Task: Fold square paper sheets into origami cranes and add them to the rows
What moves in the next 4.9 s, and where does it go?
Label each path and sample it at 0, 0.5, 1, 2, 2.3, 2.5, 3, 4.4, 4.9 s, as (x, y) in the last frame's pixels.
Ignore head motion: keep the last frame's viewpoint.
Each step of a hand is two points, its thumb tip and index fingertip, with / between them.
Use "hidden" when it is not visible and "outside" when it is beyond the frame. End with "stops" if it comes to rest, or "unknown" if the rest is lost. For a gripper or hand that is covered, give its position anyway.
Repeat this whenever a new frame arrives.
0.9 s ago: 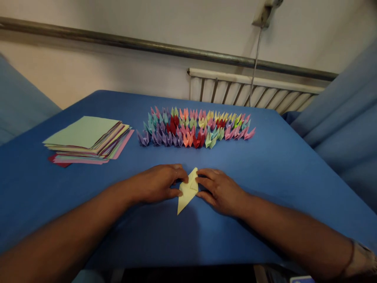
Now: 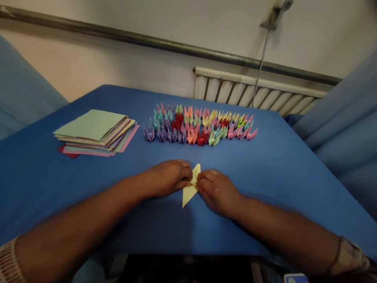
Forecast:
pale yellow folded origami paper: (191, 186) (192, 185) (191, 186) (191, 185) (194, 172) (195, 171) (195, 178) (193, 155) (191, 159)
left hand: (191, 184)/(189, 186) (191, 178)/(188, 180) (185, 180)/(182, 180) (192, 183)/(191, 176) (196, 172)/(194, 169) (195, 169)/(196, 161) (198, 171)/(197, 161) (198, 170)/(195, 155) (191, 152)/(192, 160)
right hand: (198, 187)/(196, 187) (200, 184)/(200, 185) (203, 192)/(195, 186) (201, 191)/(198, 190) (202, 187)/(199, 185) (207, 176)/(208, 161) (200, 177)/(202, 180) (200, 157)/(195, 167) (196, 163)/(195, 166)

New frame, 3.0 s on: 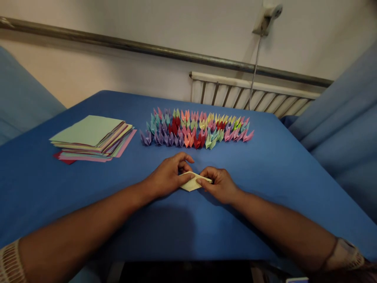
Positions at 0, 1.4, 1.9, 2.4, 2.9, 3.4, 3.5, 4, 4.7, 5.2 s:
pale yellow folded origami paper: (193, 182) (190, 159) (188, 162) (193, 163) (193, 162) (188, 152) (188, 152) (190, 153) (193, 158) (190, 165)
left hand: (195, 175)/(194, 165) (195, 173)/(192, 159) (188, 156)/(189, 164) (194, 169)/(192, 157) (189, 164)/(194, 160) (188, 157)/(185, 145) (188, 157)/(185, 144) (190, 162)/(188, 146) (195, 157)/(192, 153) (188, 159)/(189, 153)
right hand: (197, 181)/(199, 184) (197, 160)/(192, 170) (192, 167)/(192, 170) (202, 156)/(196, 167) (202, 157)/(196, 170) (205, 158)/(198, 164) (204, 158)/(198, 164) (202, 158)/(199, 160) (194, 158)/(197, 157) (193, 165)/(195, 160)

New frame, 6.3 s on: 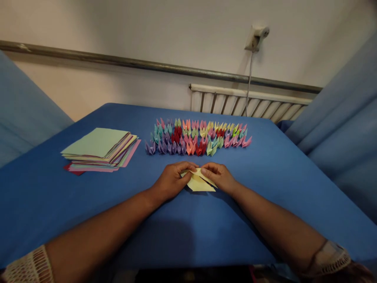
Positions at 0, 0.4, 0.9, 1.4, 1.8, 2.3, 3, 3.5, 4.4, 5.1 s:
pale yellow folded origami paper: (199, 180) (199, 176) (198, 180) (196, 180) (194, 181) (193, 175) (193, 183) (196, 170) (196, 175) (196, 172)
left hand: (192, 173)/(197, 173) (194, 173)/(191, 171) (196, 169)/(193, 170) (193, 164)/(195, 167) (194, 165)/(191, 169) (199, 170)/(194, 167) (201, 177)/(196, 173) (195, 164)/(196, 165) (191, 169)/(194, 167) (197, 167)/(194, 166)

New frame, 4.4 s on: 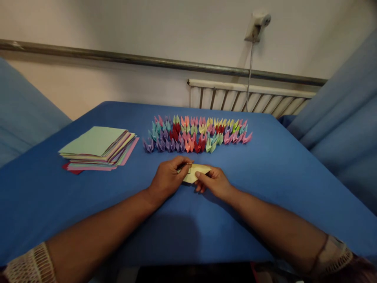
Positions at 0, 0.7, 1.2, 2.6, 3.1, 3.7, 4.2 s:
right hand: (193, 173)/(194, 176) (199, 167)/(197, 170) (200, 167)/(200, 169) (204, 162)/(205, 169) (202, 169)/(205, 175) (203, 169)/(205, 171) (205, 170)/(203, 167)

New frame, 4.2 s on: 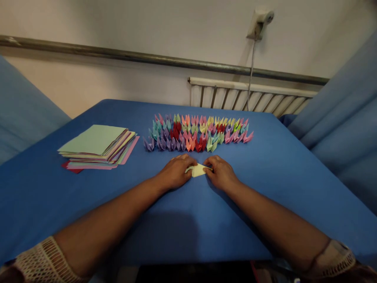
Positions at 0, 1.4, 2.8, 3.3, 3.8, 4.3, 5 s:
left hand: (191, 172)/(197, 166) (191, 172)/(197, 167) (192, 172)/(198, 169) (199, 174)/(199, 170) (198, 174)/(197, 168) (198, 170)/(194, 171) (198, 169)/(195, 171)
right hand: (205, 169)/(204, 165) (201, 175)/(201, 166) (203, 175)/(200, 168) (217, 165)/(214, 164) (219, 173)/(211, 169) (216, 183)/(204, 174) (214, 183)/(205, 172)

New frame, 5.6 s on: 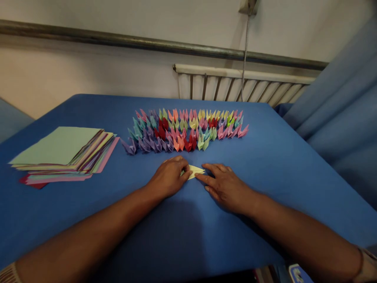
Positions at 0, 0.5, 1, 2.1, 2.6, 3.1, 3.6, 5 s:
pale yellow folded origami paper: (192, 171) (193, 172) (194, 172) (195, 172) (195, 172) (187, 171) (181, 173) (186, 173)
left hand: (191, 171)/(188, 174) (191, 171)/(188, 174) (192, 172)/(194, 170) (192, 173)/(192, 174) (191, 175)/(193, 176) (182, 176)/(187, 168) (171, 175)/(175, 173) (184, 183)/(186, 179)
right hand: (207, 187)/(196, 176) (207, 187)/(199, 174) (209, 185)/(205, 169) (209, 181)/(205, 168) (204, 189)/(206, 170) (201, 186)/(200, 166) (190, 187)/(187, 171) (191, 179)/(189, 177)

